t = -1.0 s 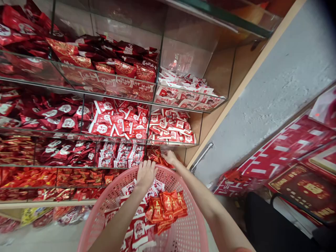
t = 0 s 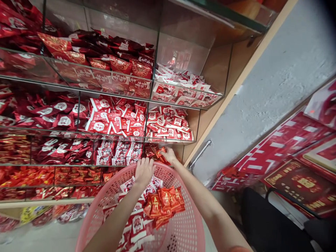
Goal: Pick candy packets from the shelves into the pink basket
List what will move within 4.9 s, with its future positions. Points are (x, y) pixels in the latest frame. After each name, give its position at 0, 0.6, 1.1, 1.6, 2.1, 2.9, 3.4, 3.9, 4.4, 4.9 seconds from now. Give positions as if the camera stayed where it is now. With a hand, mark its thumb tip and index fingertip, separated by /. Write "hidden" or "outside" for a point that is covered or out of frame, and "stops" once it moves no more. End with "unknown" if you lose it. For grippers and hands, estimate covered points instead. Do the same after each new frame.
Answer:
pink plastic basket: (141, 216) (140, 222) (141, 223) (142, 223) (141, 224) (142, 214) (141, 210) (142, 211) (141, 217) (141, 218)
orange-red candy packet with gold print: hidden (172, 180) (164, 188) (152, 200) (149, 204) hidden hidden hidden hidden hidden
orange-red candy packet with gold print: hidden hidden hidden hidden hidden hidden hidden (165, 156) (167, 166) (157, 190)

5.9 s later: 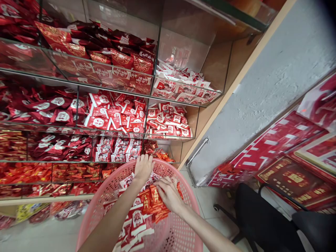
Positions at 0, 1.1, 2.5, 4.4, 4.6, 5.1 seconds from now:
pink plastic basket: (140, 213) (142, 210) (142, 218) (142, 216) (141, 218) (140, 225)
orange-red candy packet with gold print: hidden hidden hidden (160, 154) (161, 159) (167, 177)
right hand: (157, 186)/(150, 185) (168, 152)/(165, 151) (166, 155)/(163, 153) (159, 155)/(158, 153) unknown

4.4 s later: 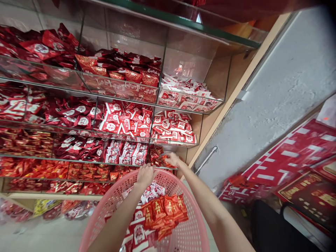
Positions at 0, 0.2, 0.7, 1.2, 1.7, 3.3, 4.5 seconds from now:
pink plastic basket: (144, 219) (144, 221) (143, 228) (142, 228) (141, 226) (145, 216) (142, 225)
orange-red candy packet with gold print: (165, 159) (166, 163) (170, 181) (183, 199) (180, 195) (181, 199) hidden

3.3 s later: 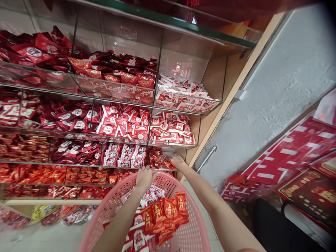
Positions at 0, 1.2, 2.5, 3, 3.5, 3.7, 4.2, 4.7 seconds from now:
pink plastic basket: (145, 220) (143, 230) (144, 232) (142, 235) outside outside outside outside
orange-red candy packet with gold print: hidden (181, 196) (182, 202) (180, 205) (169, 215) (166, 216) (165, 241) (154, 246)
left hand: (157, 172)/(154, 168) (158, 172)/(155, 168) (157, 172)/(154, 169) (152, 174)/(151, 168) (138, 183)/(134, 182) (134, 186)/(129, 184) (122, 210)/(117, 205) (105, 220)/(99, 213)
right hand: (168, 164)/(168, 160) (182, 186)/(181, 191) (196, 199)/(195, 194) (195, 211)/(192, 202) (184, 220)/(180, 209) (183, 221)/(178, 208) (184, 243)/(177, 228) (175, 248)/(167, 232)

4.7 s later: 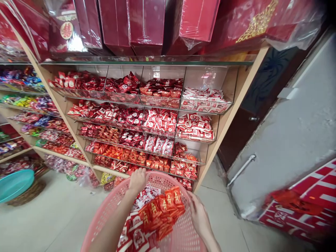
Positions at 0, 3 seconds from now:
pink plastic basket: (144, 221) (136, 199)
orange-red candy packet with gold print: (177, 196) (169, 192)
left hand: (149, 173)/(145, 171) (159, 165)/(158, 165)
right hand: (191, 200)/(186, 192) (165, 241)/(169, 229)

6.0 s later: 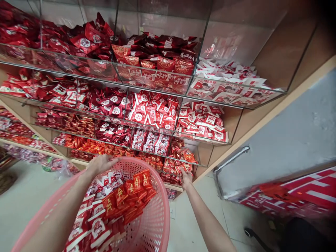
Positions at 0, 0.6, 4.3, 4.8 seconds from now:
pink plastic basket: (105, 213) (106, 221) (115, 196) (115, 197)
orange-red candy packet with gold print: (145, 178) (154, 179) (150, 164) (151, 164)
red candy packet with cartoon print: hidden (150, 225) (148, 199) (149, 199)
left hand: (119, 159)/(112, 165) (129, 157)/(120, 160) (128, 147)/(124, 149) (129, 146)/(124, 149)

